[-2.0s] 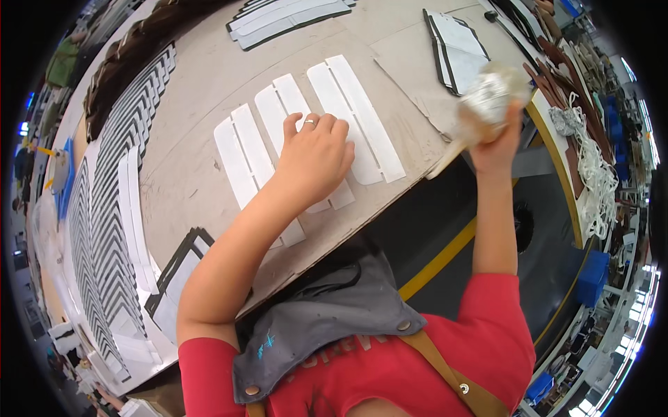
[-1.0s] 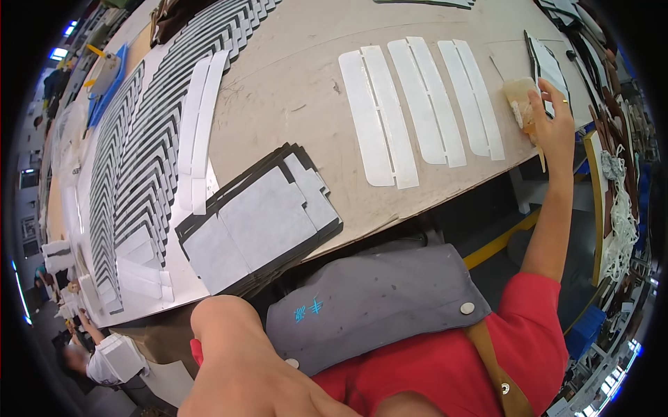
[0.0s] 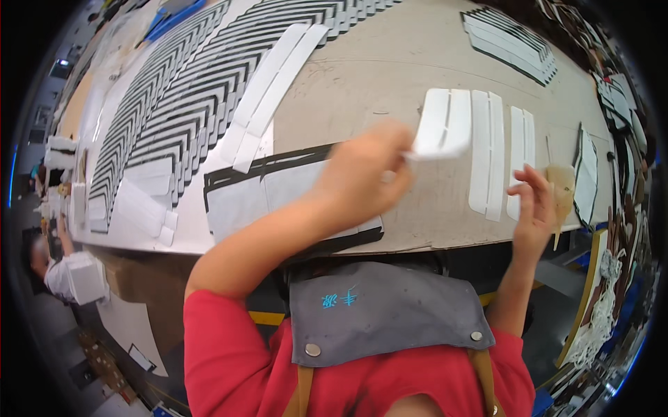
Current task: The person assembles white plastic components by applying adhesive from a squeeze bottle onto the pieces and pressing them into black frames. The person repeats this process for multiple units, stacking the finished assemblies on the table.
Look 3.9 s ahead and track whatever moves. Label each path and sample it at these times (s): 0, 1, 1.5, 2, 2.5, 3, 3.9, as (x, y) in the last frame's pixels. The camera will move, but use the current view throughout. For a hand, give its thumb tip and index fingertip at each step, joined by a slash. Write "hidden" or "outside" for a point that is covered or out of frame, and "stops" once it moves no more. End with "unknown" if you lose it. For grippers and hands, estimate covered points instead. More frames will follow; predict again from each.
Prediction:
white slotted strip: (444, 127) (285, 205) (288, 204) (291, 206) (282, 205) (279, 200) (286, 203)
left hand: (397, 162)/(405, 146) (225, 241)/(214, 232) (227, 236)/(226, 213) (229, 237)/(228, 211) (225, 236)/(226, 212) (256, 219)/(256, 200) (282, 226)/(280, 210)
right hand: (523, 187)/(525, 167) (362, 218)/(364, 180) (361, 217)/(349, 189) (365, 217)/(351, 190) (354, 216)/(343, 183) (325, 172)/(324, 157) (297, 178)/(290, 170)

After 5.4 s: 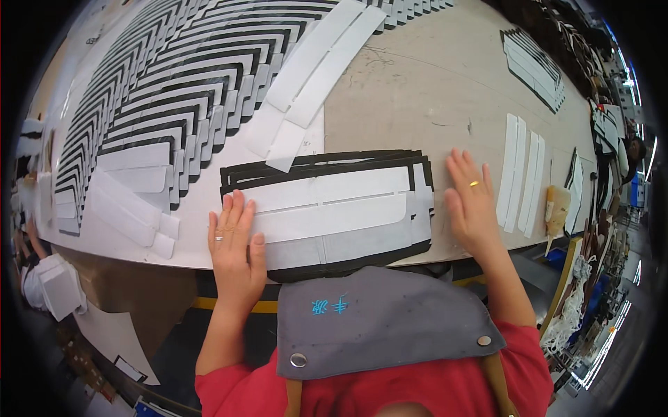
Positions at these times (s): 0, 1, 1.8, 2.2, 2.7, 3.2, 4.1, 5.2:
white slotted strip: (319, 203) (311, 205) (529, 71) (518, 70) (523, 68) (530, 78) stops
white slotted strip: (511, 172) (511, 172) (511, 172) (511, 172) (511, 172) (507, 168) (433, 148) (328, 214)
black-edged gray panel: (320, 218) (313, 219) (525, 77) (514, 76) (521, 74) (527, 82) stops
left hand: (260, 236)/(253, 205) (220, 227)/(200, 200) (495, 47)/(497, 40) (488, 50)/(487, 41) (493, 38)/(487, 25) (478, 215)/(479, 206) (346, 157)/(347, 147) (252, 254)/(241, 241)
right hand: (446, 191)/(450, 157) (356, 192)/(357, 172) (554, 89)/(553, 87) (541, 88)/(543, 88) (545, 90)/(546, 88) (551, 114)/(544, 105) (506, 150)/(492, 125) (415, 223)/(420, 202)

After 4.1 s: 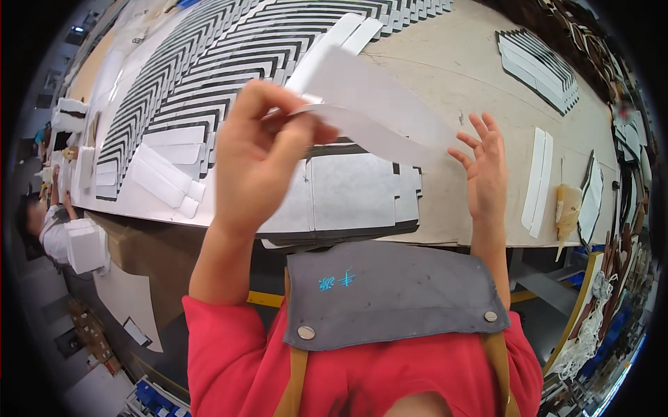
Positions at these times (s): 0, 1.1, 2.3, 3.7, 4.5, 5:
white slotted strip: (376, 113) (326, 191) (325, 188) (324, 187) (323, 187) (316, 174)
left hand: (304, 118)/(303, 111) (261, 222)/(253, 207) (264, 214)/(265, 186) (303, 205)/(304, 195) (304, 211)/(305, 180) (256, 175)/(240, 151)
right hand: (489, 134)/(483, 116) (407, 206)/(409, 185) (406, 202)/(393, 181) (340, 165)/(338, 159) (341, 163)/(342, 158) (353, 154)/(354, 144)

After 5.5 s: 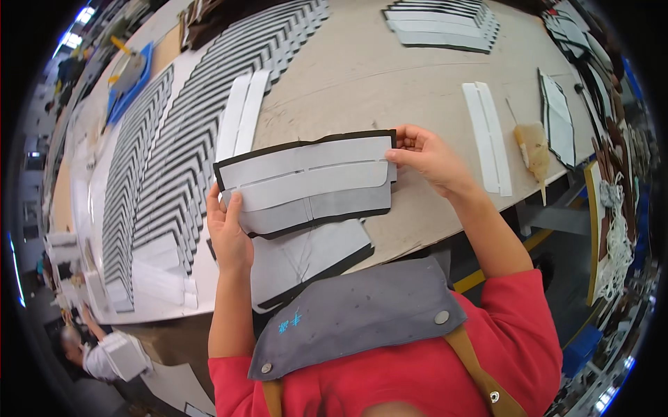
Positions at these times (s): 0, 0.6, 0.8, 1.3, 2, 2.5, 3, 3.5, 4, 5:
white slotted strip: (305, 172) (432, 36) (426, 35) (425, 35) (432, 35) stops
white slotted strip: (487, 138) (487, 138) (487, 138) (487, 138) (487, 141) (488, 142) (233, 223) (286, 241) stops
black-edged gray panel: (308, 185) (431, 44) (427, 43) (426, 43) (433, 41) stops
left hand: (234, 193)/(224, 177) (384, 34)/(364, 11) (383, 33)/(365, 9) (382, 36)/(369, 15) (351, 51)/(344, 38) (232, 165)/(228, 151) (230, 250)/(237, 238) (256, 284)/(239, 275) (262, 284)/(250, 267) (257, 282)/(246, 264)
right hand: (387, 153)/(383, 141) (480, 33)/(478, 31) (467, 30)/(471, 29) (468, 34)/(470, 30) (463, 102)/(468, 104) (466, 86)/(470, 83) (281, 158)/(281, 161) (363, 216)/(367, 183) (363, 223)/(349, 209) (360, 224)/(342, 209)

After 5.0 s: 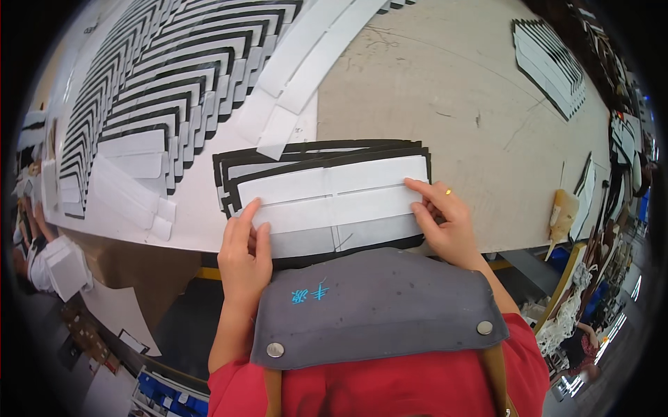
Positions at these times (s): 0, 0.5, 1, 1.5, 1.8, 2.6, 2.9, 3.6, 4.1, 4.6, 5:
white slotted strip: (333, 195) (333, 194) (340, 193) (341, 195) (335, 196) (338, 193) (335, 193) (330, 194) (420, 130) (538, 71) (534, 67)
black-edged gray panel: (333, 208) (333, 208) (336, 207) (337, 209) (335, 209) (339, 207) (335, 207) (333, 207) (407, 141) (531, 79) (528, 74)
left hand: (264, 226)/(258, 199) (265, 227)/(259, 201) (321, 217)/(335, 201) (322, 223)/(340, 205) (316, 219)/(328, 198) (295, 223)/(299, 193) (251, 220)/(225, 189) (251, 210)/(221, 174) (330, 80)/(320, 41) (497, 32)/(492, 9) (495, 32)/(493, 10)
right hand: (417, 207)/(408, 183) (415, 205)/(409, 185) (356, 167)/(354, 158) (357, 171)/(353, 169) (362, 172)/(355, 157) (412, 201)/(403, 166) (394, 168)/(385, 144) (367, 174)/(370, 171) (489, 160)/(489, 154) (564, 90)/(567, 86) (557, 84)/(561, 84)

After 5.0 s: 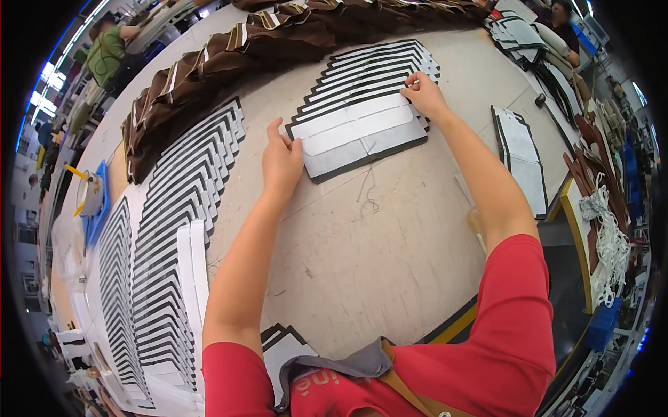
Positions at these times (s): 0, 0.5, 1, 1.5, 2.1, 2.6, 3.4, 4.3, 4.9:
bunch of white slotted strips: (192, 273) (192, 273) (192, 273) (192, 273) (192, 273) (204, 273) (298, 294) (325, 272) (355, 271)
white slotted strip: hidden hidden hidden hidden hidden hidden (288, 295) (296, 310) (330, 306)
left hand: (297, 142)/(280, 122) (302, 141)/(295, 123) (316, 154)/(314, 141) (279, 176)/(280, 163) (251, 316)/(257, 306) (207, 290)/(192, 283) (290, 307)/(302, 292) (284, 301)/(281, 278) (334, 305)/(322, 280)
right hand: (402, 92)/(408, 85) (411, 82)/(412, 76) (404, 82)/(407, 77) (484, 82)/(483, 77) (517, 134)/(511, 126) (428, 228)/(424, 215) (296, 323)/(308, 304) (374, 280)/(372, 282) (390, 304)/(411, 306)

